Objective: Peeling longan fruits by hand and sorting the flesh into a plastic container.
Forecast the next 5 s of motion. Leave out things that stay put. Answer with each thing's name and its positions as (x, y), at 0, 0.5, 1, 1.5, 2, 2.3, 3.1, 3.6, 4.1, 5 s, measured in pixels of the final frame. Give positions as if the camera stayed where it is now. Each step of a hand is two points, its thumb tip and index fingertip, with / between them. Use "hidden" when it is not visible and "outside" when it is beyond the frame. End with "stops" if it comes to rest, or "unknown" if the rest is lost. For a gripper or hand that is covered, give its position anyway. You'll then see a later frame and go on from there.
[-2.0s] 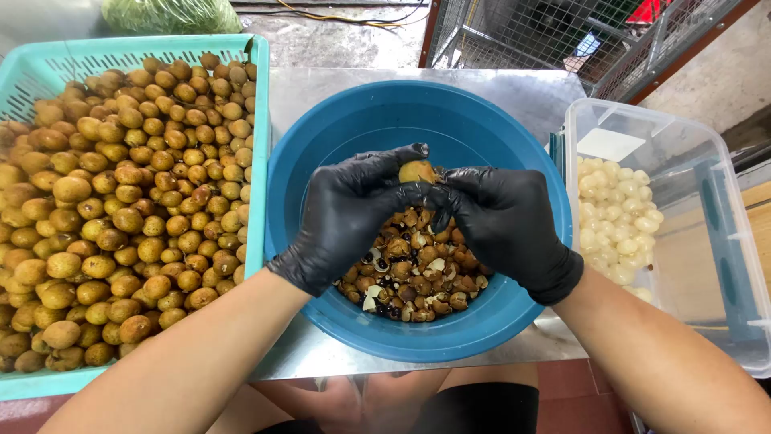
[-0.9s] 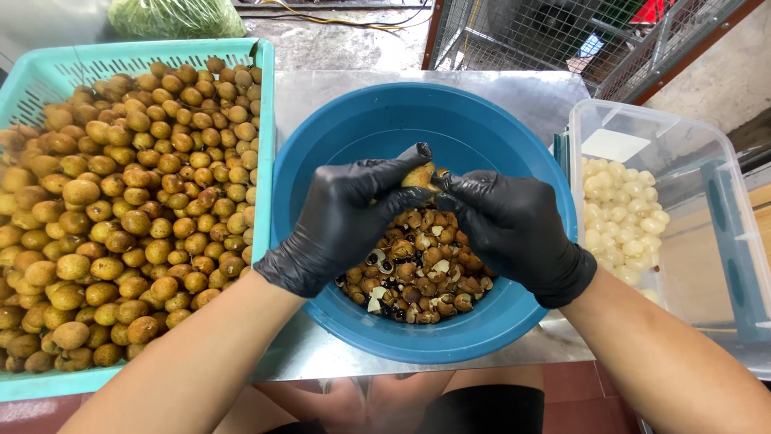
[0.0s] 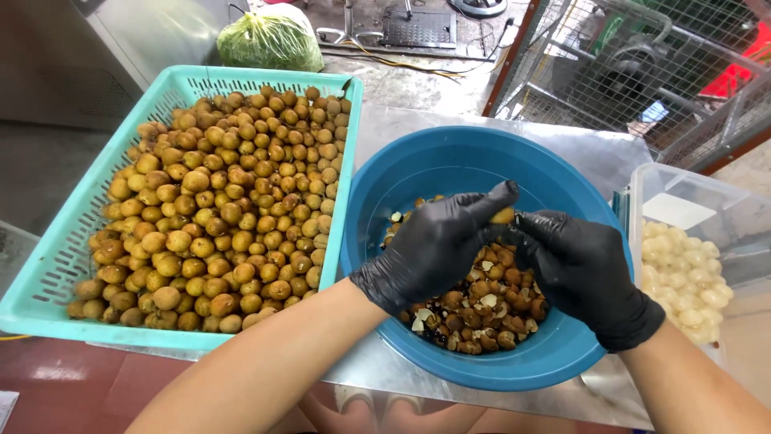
thin wooden-handled pitting tool: (517, 221) (513, 220) (510, 220) (507, 218) (512, 224) (508, 221) (518, 220) (535, 216) (513, 230) (550, 217)
longan fruit: (502, 216) (500, 220) (500, 213) (490, 202) (496, 203) (498, 204) (489, 209) (484, 210) (488, 221) (503, 234)
left hand: (497, 230)/(520, 188) (502, 220)/(516, 211) (501, 214)/(508, 194) (491, 207)/(497, 186) (491, 211)/(504, 189) (496, 215)/(505, 190) (491, 218)/(498, 189) (486, 216)/(492, 185) (488, 224)/(494, 202) (499, 237)/(510, 208)
right hand: (536, 243)/(522, 220) (520, 241)/(510, 228) (516, 235)/(508, 222) (517, 233)/(514, 217) (500, 238)/(498, 222) (503, 239)/(500, 226) (495, 238)/(496, 216) (507, 230)/(504, 207) (507, 242)/(504, 223) (519, 237)/(514, 220)

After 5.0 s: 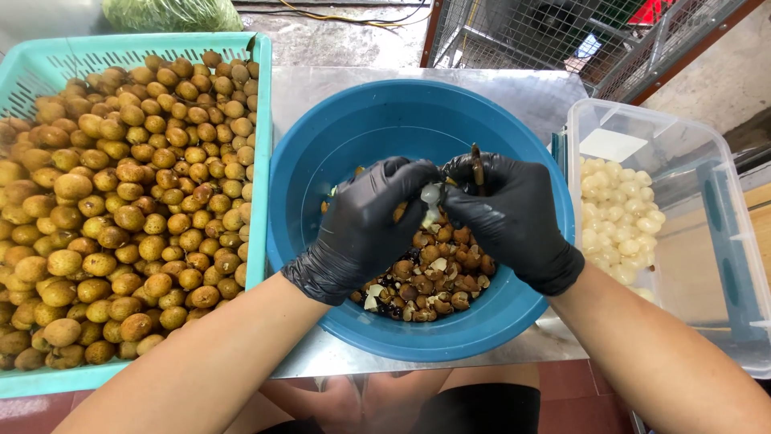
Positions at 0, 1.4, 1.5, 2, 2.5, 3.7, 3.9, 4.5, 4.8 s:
thin wooden-handled pitting tool: (478, 170) (553, 178) (557, 179) (441, 180) (435, 197) (436, 181) (442, 187) (438, 179) (434, 181)
longan fruit: hidden hidden hidden (260, 157) (182, 147) (415, 169) (425, 180) (404, 161) (416, 171)
left hand: (427, 199)/(433, 166) (228, 198)/(226, 196) (230, 194)/(225, 186) (255, 166)/(248, 160) (193, 158)/(184, 134) (414, 187)/(421, 150) (426, 199)/(437, 155) (403, 176)/(413, 140) (417, 188)/(426, 150)

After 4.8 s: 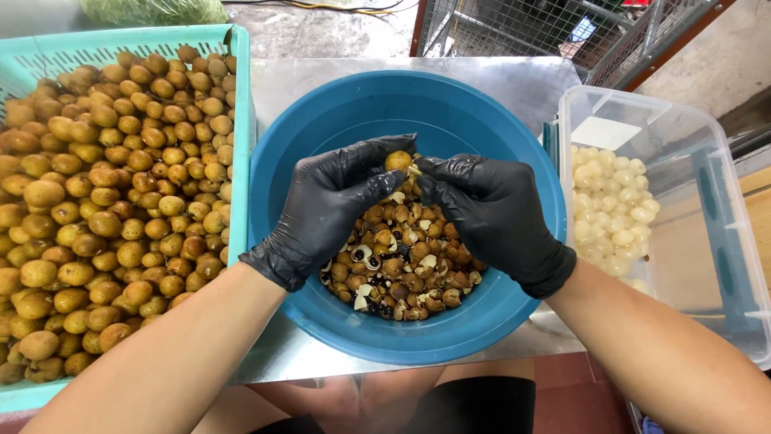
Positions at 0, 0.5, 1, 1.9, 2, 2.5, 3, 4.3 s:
thin wooden-handled pitting tool: (417, 171) (417, 173) (423, 172) (437, 173) (439, 185) (431, 184) hidden (434, 172)
longan fruit: (398, 162) (397, 161) (395, 160) (415, 179) (415, 175) (411, 183) (427, 188) (418, 178)
left hand: (398, 180)/(407, 140) (399, 181)/(406, 138) (397, 181)/(404, 138) (412, 196)/(419, 151) (411, 193)/(418, 150) (413, 197)/(419, 157) (409, 198)/(428, 159) (413, 192)/(431, 148)
right hand: (429, 190)/(419, 165) (430, 190)/(421, 162) (442, 184)/(434, 165) (438, 198)/(434, 188) (443, 200)/(440, 176) (447, 206)/(431, 180) (445, 206)/(436, 187) (439, 201)/(435, 177)

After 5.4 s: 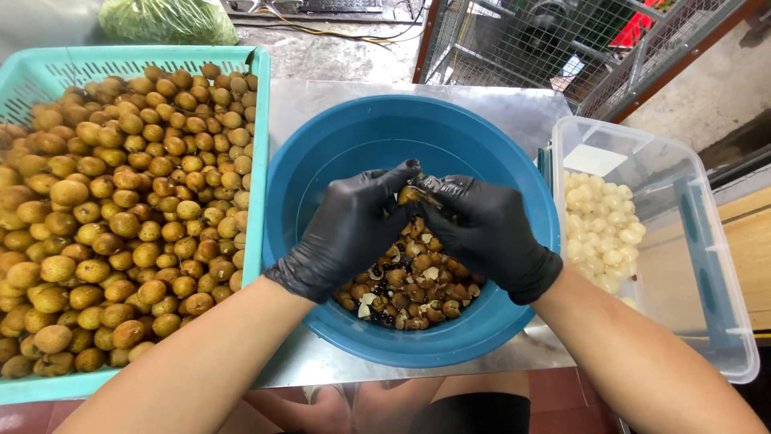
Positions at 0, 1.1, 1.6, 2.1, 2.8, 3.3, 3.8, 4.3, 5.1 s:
thin wooden-handled pitting tool: (428, 198) (440, 193) (447, 193) (464, 187) (479, 179) (543, 180) (411, 189) (386, 210) (291, 195)
longan fruit: (408, 194) (411, 199) (422, 205) (438, 215) (450, 184) hidden hidden hidden hidden
longan fruit: hidden hidden hidden hidden hidden hidden (381, 183) (358, 198) (245, 183)
left hand: (410, 210)/(420, 165) (414, 201)/(418, 181) (421, 206)/(423, 185) (429, 214)/(442, 193) (387, 181)/(399, 143) (189, 204)/(199, 194) (383, 197)/(390, 163) (351, 218)/(363, 183) (248, 204)/(250, 160)
right hand: (426, 211)/(421, 184) (430, 211)/(425, 190) (435, 218)/(432, 197) (451, 213)/(444, 202) (465, 188)/(459, 170) (556, 192)/(549, 178) (422, 200)/(410, 169) (387, 229)/(379, 196) (302, 205)/(284, 180)

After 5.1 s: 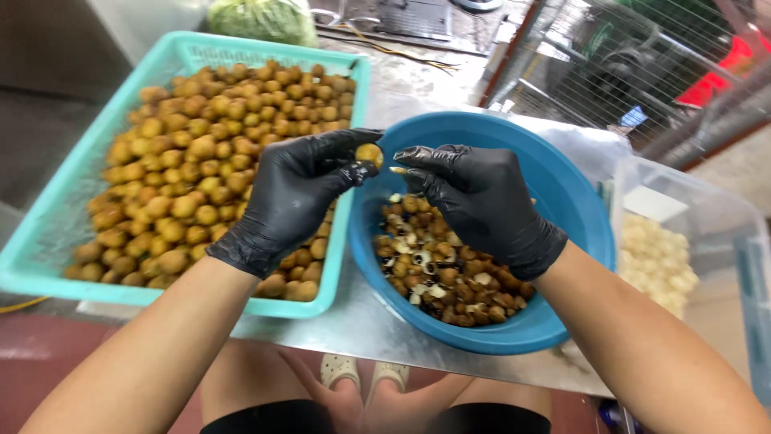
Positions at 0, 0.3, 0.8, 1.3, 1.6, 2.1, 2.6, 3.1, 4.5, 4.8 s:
thin wooden-handled pitting tool: (406, 171) (478, 181) (517, 183) (536, 197) (547, 204) (564, 216) (571, 220) (569, 219) (520, 195) (504, 205)
longan fruit: (369, 156) (467, 167) (506, 180) (515, 187) (511, 186) (497, 199) (498, 202) (496, 202) (504, 201) (483, 186)
left hand: (368, 173)/(375, 137) (460, 185)/(477, 151) (500, 200)/(523, 161) (505, 196)/(517, 168) (502, 194)/(512, 169) (491, 193)/(503, 181) (493, 211)/(510, 186) (490, 200)/(499, 185) (502, 199)/(516, 184) (484, 191)/(492, 180)
right hand: (413, 182)/(403, 158) (492, 191)/(485, 176) (521, 200)/(517, 188) (535, 207)/(532, 185) (526, 207)/(527, 186) (519, 223)/(515, 197) (521, 225)/(517, 202) (522, 228)/(516, 201) (520, 217)/(508, 221) (516, 214)/(505, 209)

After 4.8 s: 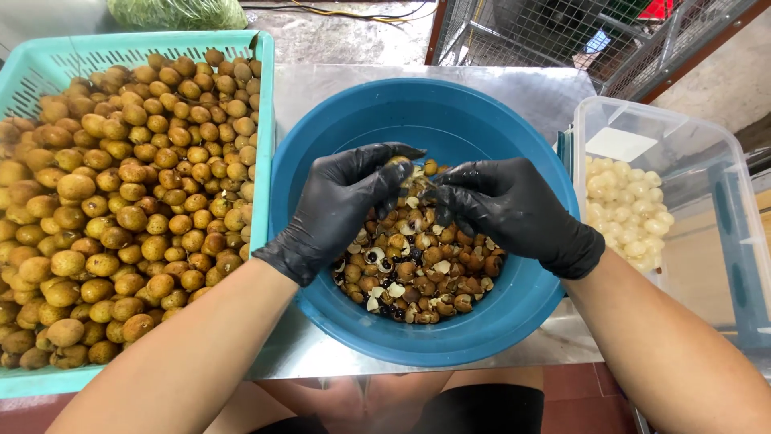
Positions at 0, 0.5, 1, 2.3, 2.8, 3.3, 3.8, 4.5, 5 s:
thin wooden-handled pitting tool: (431, 183) (436, 192) (436, 190) (454, 174) (446, 181) (465, 169) (510, 155) (481, 167) (450, 163)
longan fruit: (401, 168) (411, 189) (408, 191) (418, 194) (410, 183) (425, 195) (484, 156) hidden hidden
left hand: (401, 174)/(412, 158) (410, 205)/(423, 150) (412, 203)/(411, 173) (420, 193)/(427, 170) (410, 183)/(416, 155) (418, 199)/(432, 173) (377, 150)/(391, 119) (247, 157)/(233, 151) (425, 173)/(431, 129)
right hand: (445, 193)/(434, 188) (430, 205)/(430, 185) (425, 212)/(429, 184) (441, 192)/(437, 191) (430, 199)/(422, 187) (446, 191)/(442, 183) (486, 172)/(487, 144) (487, 177)/(473, 146) (459, 177)/(447, 142)

